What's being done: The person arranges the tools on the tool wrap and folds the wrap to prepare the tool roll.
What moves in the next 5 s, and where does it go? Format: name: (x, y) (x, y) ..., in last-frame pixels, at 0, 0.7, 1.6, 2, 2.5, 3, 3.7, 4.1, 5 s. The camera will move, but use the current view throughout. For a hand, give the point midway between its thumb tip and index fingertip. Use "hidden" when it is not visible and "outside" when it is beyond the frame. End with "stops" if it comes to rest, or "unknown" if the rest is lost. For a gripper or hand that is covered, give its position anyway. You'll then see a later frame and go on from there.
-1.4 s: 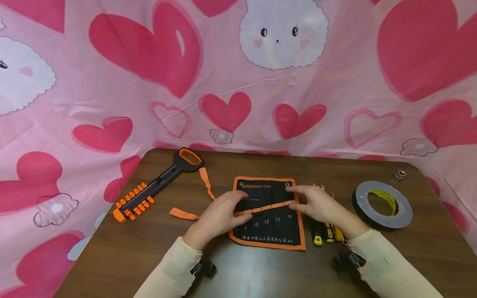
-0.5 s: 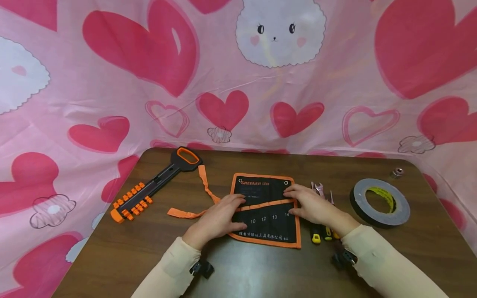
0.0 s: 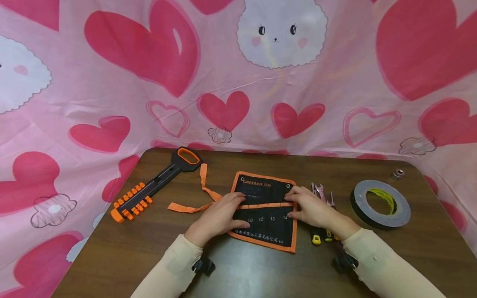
left hand: (248, 214) (248, 209) (249, 206) (245, 205) (241, 218) (239, 219) (238, 217) (237, 216) (236, 212)
right hand: (285, 211) (284, 217) (285, 214) (285, 198) (280, 199) (281, 200) (281, 205) (282, 208) (285, 221)

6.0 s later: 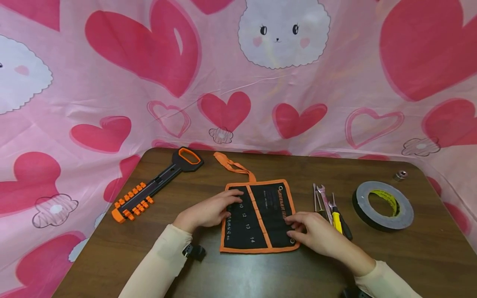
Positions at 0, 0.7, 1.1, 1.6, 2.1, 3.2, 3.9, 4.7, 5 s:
left hand: (237, 210) (239, 210) (241, 211) (241, 219) (242, 220) unknown
right hand: (285, 232) (284, 236) (283, 222) (280, 214) (281, 219) (283, 218) (304, 205) (326, 221) (325, 227)

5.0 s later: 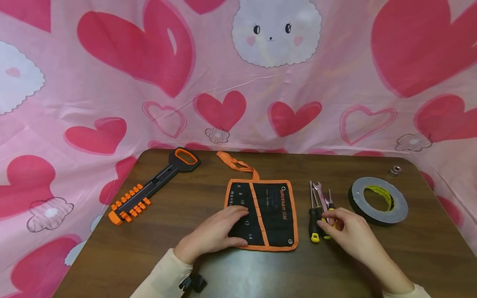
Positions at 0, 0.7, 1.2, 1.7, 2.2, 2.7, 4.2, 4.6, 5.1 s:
black and yellow flathead screwdriver: (313, 215) (311, 218) (305, 218) (303, 216) (303, 216) (308, 212) (302, 220) (299, 229) (294, 236)
right hand: (322, 224) (314, 229) (308, 229) (308, 227) (311, 226) (322, 220) (326, 216) (325, 222) (320, 228)

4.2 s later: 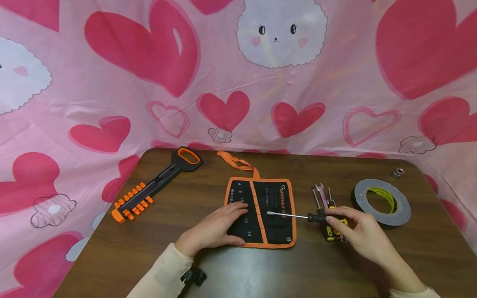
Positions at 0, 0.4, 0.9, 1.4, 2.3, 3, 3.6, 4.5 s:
black and yellow flathead screwdriver: (309, 217) (309, 225) (305, 231) (300, 232) (292, 233) (286, 235) (281, 236) (275, 237)
right hand: (328, 217) (327, 223) (323, 229) (316, 230) (308, 235) (301, 239) (295, 239) (287, 242)

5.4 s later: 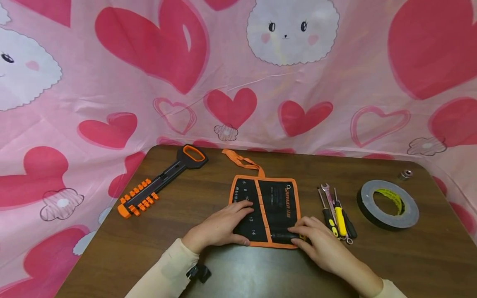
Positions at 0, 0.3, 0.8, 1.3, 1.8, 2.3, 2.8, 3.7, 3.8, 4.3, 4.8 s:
right hand: (290, 241) (290, 239) (288, 239) (287, 237) (286, 239) (284, 236) (282, 234) (281, 232) (281, 232) (284, 234) (292, 229)

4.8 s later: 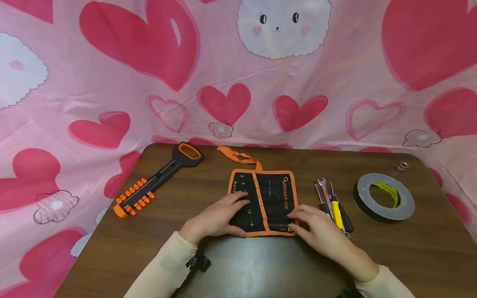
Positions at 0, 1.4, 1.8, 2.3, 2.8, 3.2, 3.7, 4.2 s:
right hand: (288, 225) (325, 216) (329, 215) (325, 218) (325, 223) (329, 218) (333, 213) (327, 211)

